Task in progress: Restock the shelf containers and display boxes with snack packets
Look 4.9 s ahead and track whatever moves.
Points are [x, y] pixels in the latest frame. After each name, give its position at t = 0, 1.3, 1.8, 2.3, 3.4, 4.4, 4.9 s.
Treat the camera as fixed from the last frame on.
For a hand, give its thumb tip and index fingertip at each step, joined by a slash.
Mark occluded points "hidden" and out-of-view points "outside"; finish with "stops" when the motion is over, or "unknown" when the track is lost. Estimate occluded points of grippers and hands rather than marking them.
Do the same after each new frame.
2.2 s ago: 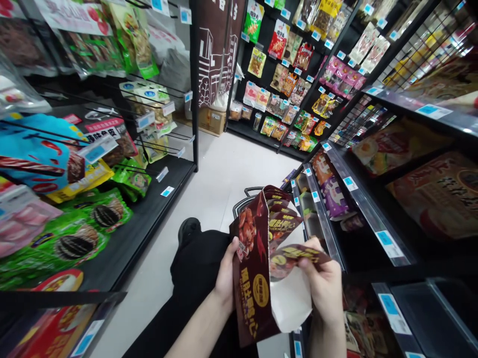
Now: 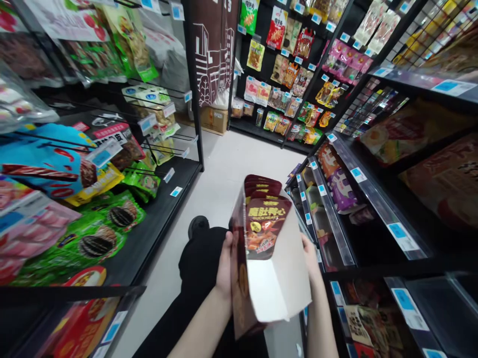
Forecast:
maroon snack display box: [265, 264] [273, 275] [273, 269] [272, 268] [276, 276] stops
maroon snack packet: [265, 227] [399, 306] hidden hidden hidden hidden hidden
maroon snack packet: hidden [287, 226] [284, 223] [284, 222] [400, 300] [334, 263] hidden
left hand: [239, 233]/[269, 225] [247, 238]/[272, 232] [248, 236]/[273, 227] [247, 237]/[272, 229] [249, 238]/[272, 234] [251, 236]/[275, 227] [249, 236]/[275, 225]
right hand: [295, 237]/[292, 237] [385, 273]/[386, 270] unknown

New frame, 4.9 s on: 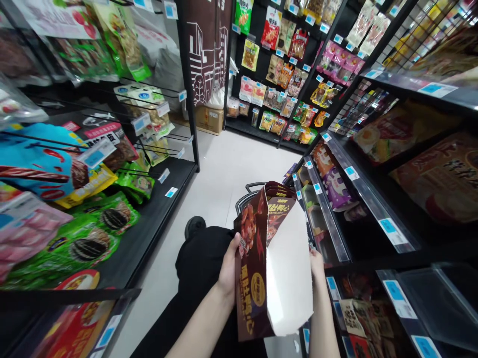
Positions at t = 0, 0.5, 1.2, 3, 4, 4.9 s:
maroon snack display box: [270, 268] [272, 271] [269, 264] [266, 258] [274, 277] [273, 277]
maroon snack packet: [278, 212] [283, 213] [402, 268] hidden hidden hidden
maroon snack packet: hidden hidden [272, 209] [265, 211] [319, 242] [369, 267]
left hand: [245, 233]/[270, 223] [246, 236]/[269, 232] [243, 233]/[268, 226] [240, 233]/[261, 230] [254, 239]/[275, 240] [251, 237]/[275, 234]
right hand: [301, 248]/[303, 254] [313, 223]/[315, 210] [390, 227]/[399, 225] [314, 234]/[311, 234] [343, 227]/[337, 226] [371, 235]/[364, 240]

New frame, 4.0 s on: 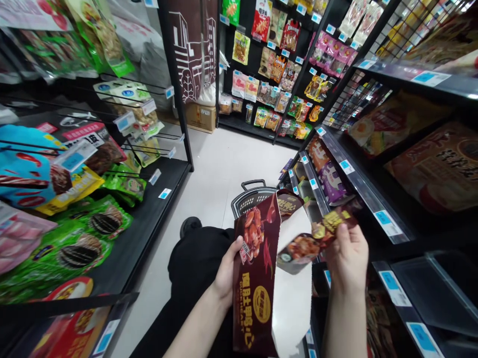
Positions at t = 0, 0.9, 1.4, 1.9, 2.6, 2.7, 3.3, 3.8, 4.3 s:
maroon snack display box: [269, 276] [268, 277] hidden hidden [270, 274] [270, 273] [262, 272] [259, 263] [254, 258]
maroon snack packet: [314, 239] [364, 262] [299, 257] hidden hidden hidden hidden hidden hidden
maroon snack packet: [288, 205] [283, 206] hidden hidden [295, 208] [296, 212] [408, 286] [349, 252] [291, 225]
maroon snack packet: hidden hidden hidden hidden hidden hidden [264, 200] [256, 198] [244, 196]
right hand: [337, 223]/[332, 222] [366, 230]/[360, 235] [307, 249]/[312, 249] [296, 217]/[293, 215] [299, 223]/[303, 206] [304, 225]/[303, 220] [361, 230]/[375, 228] [367, 230]/[366, 229] [291, 228]/[290, 228]

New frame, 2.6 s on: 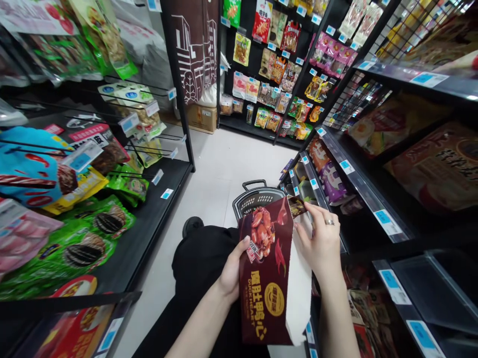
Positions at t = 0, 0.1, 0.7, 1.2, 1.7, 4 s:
maroon snack display box: [272, 271] [272, 270] [264, 268] [261, 259] [256, 255] [250, 237]
maroon snack packet: [296, 207] [297, 211] [406, 282] [349, 250] [292, 224] hidden
maroon snack packet: hidden hidden [265, 199] [258, 197] [246, 195] hidden
left hand: [254, 238]/[270, 242] [252, 237]/[269, 241] [236, 232]/[258, 233] [234, 230]/[249, 230] [225, 230]/[241, 245] [221, 231]/[242, 222]
right hand: [300, 222]/[304, 205] [305, 223]/[304, 218] [361, 228]/[374, 226] [367, 229]/[366, 228] [292, 227]/[291, 227] [304, 272]/[306, 246]

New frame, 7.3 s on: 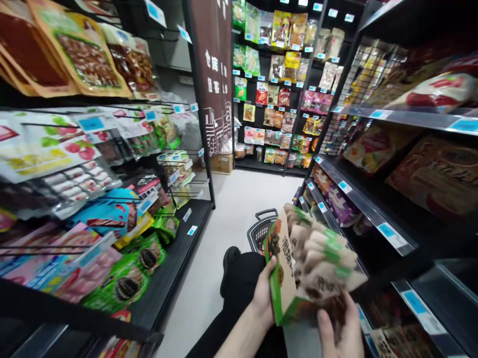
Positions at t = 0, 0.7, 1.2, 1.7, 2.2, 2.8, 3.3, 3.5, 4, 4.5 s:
green and beige snack display box: [302, 278] [299, 277] [282, 279] [275, 270] [269, 263] [279, 269] [280, 268] [279, 269] [274, 267] [275, 265]
green and beige snack packet: [329, 278] [317, 258] [412, 276] [383, 278] hidden hidden hidden hidden hidden hidden
green and beige snack packet: hidden hidden [289, 258] [281, 249] [273, 242] [306, 265] [310, 251] [401, 291] [349, 266] hidden
green and beige snack packet: hidden hidden hidden hidden hidden hidden [300, 241] [308, 263] [284, 248] [286, 243]
left hand: [280, 257]/[297, 263] [282, 253]/[299, 254] [269, 247]/[288, 240] unknown
right hand: [321, 311]/[341, 287] [326, 263]/[334, 265] [383, 237]/[397, 231] [366, 250]/[362, 246] [328, 265]/[327, 271] [313, 263]/[315, 260] [340, 244]/[343, 243] [401, 252]/[407, 251] [361, 251]/[362, 252] [338, 254]/[336, 258]

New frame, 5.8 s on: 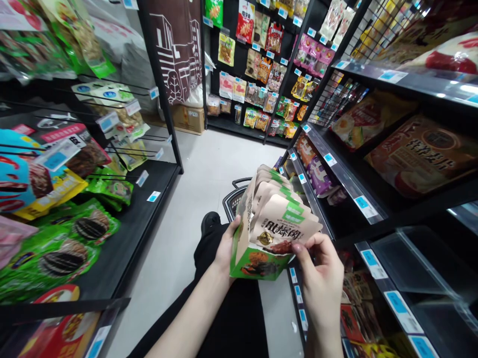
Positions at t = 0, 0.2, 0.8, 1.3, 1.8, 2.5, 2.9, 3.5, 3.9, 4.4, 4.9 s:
green and beige snack packet: [284, 227] [291, 226] [379, 263] hidden hidden hidden hidden hidden hidden hidden hidden
green and beige snack packet: hidden hidden [284, 228] [283, 225] [289, 233] [380, 284] [364, 280] hidden hidden hidden hidden
green and beige snack packet: hidden hidden hidden hidden hidden [286, 229] [285, 227] [286, 228] [290, 233] [399, 295] [367, 281]
left hand: [245, 216]/[268, 211] [245, 217]/[264, 212] [246, 217]/[267, 207] [246, 215]/[267, 202] [249, 221]/[265, 221] [249, 221]/[265, 221] [248, 220]/[267, 216] [251, 219]/[272, 206] [250, 222]/[269, 218] stops
right hand: [297, 242]/[303, 253] [311, 239]/[313, 246] [355, 234]/[356, 241] [301, 240]/[301, 242] [305, 248]/[311, 240] [360, 254]/[360, 252] [352, 252]/[341, 246] [308, 243]/[307, 249] [311, 243]/[317, 232] [372, 252]/[379, 255] [356, 252]/[349, 254]

